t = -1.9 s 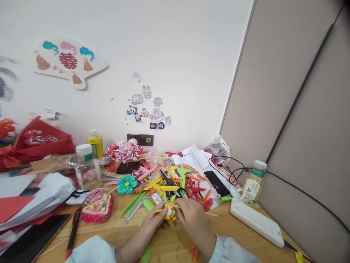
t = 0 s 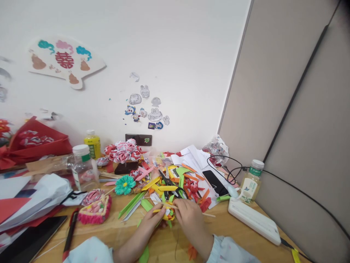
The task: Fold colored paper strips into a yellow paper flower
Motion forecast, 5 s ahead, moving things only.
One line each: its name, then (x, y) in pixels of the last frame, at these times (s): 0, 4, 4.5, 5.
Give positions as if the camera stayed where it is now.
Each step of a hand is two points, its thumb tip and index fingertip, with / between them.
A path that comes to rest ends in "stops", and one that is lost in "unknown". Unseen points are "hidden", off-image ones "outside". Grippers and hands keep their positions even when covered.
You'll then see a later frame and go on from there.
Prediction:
thin wooden stick: (190, 210) (190, 209) (190, 210) (182, 207)
left hand: (168, 207)/(169, 212) (170, 208)/(173, 204) unknown

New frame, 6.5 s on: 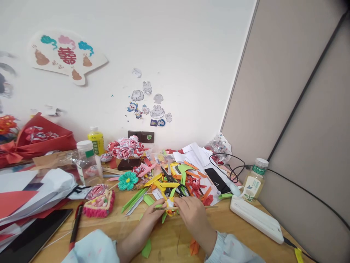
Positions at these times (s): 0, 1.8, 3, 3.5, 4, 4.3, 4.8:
thin wooden stick: (189, 207) (182, 206) (192, 202) (181, 203) (194, 209) stops
left hand: (167, 208)/(172, 203) (167, 199)/(171, 204) (170, 203)/(172, 202) (170, 204)/(171, 205) stops
right hand: (178, 201)/(173, 201) (182, 204)/(172, 193) (177, 201)/(172, 197) (178, 202)/(175, 204) (178, 202)/(174, 205) (176, 203)/(174, 207) (175, 202)/(176, 208)

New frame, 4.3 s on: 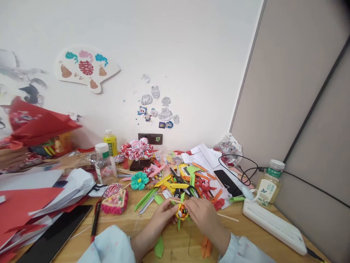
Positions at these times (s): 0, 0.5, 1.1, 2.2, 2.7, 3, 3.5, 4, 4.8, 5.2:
left hand: (181, 205)/(183, 203) (182, 206)/(185, 203) (182, 206)/(183, 203) (183, 208)/(182, 203) (182, 207)/(181, 203) (179, 205)/(180, 199) (177, 203)/(178, 200) (178, 204)/(179, 196) (179, 206)/(181, 201) (181, 206)/(184, 200)
right hand: (186, 203)/(184, 207) (186, 203)/(186, 208) (186, 203)/(185, 206) (186, 206)/(184, 206) (186, 204)/(184, 205) (188, 204)/(184, 198) (190, 203)/(183, 199) (187, 203)/(183, 202) (189, 203)/(184, 204) (188, 204)/(185, 205)

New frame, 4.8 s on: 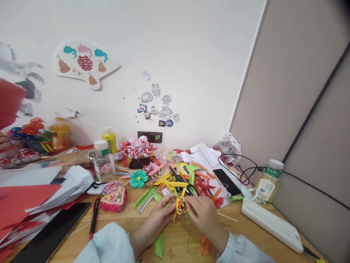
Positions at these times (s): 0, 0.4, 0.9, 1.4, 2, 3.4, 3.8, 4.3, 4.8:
thin wooden stick: (205, 208) (205, 207) (206, 209) (207, 207) (210, 208) (212, 211) (213, 209) (209, 209) (204, 206)
right hand: (188, 201)/(183, 202) (187, 202)/(184, 204) (188, 201)/(184, 203) (188, 201)/(187, 203) (187, 201)/(190, 206) (185, 199)/(191, 209) (189, 196)/(190, 203) (185, 202)/(182, 202) (186, 204)/(183, 205)

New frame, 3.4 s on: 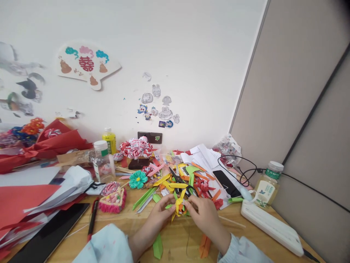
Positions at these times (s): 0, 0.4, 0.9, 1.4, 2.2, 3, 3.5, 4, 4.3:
thin wooden stick: (212, 213) (213, 211) (209, 211) (204, 208) (204, 207) (205, 210) (206, 209) (206, 211) (206, 212)
right hand: (185, 200)/(190, 211) (189, 198)/(190, 204) (185, 204)/(182, 204) (186, 206)/(183, 207) (184, 207)/(181, 208) (185, 208)/(184, 211) (186, 203)/(184, 207) stops

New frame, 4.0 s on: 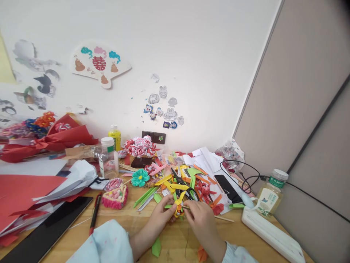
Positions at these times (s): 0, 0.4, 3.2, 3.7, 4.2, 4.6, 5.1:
yellow paper flower with green leaves: (179, 207) (179, 207) hidden hidden (173, 151) stops
thin wooden stick: (207, 214) (207, 216) hidden hidden (192, 158) (189, 155) (192, 157)

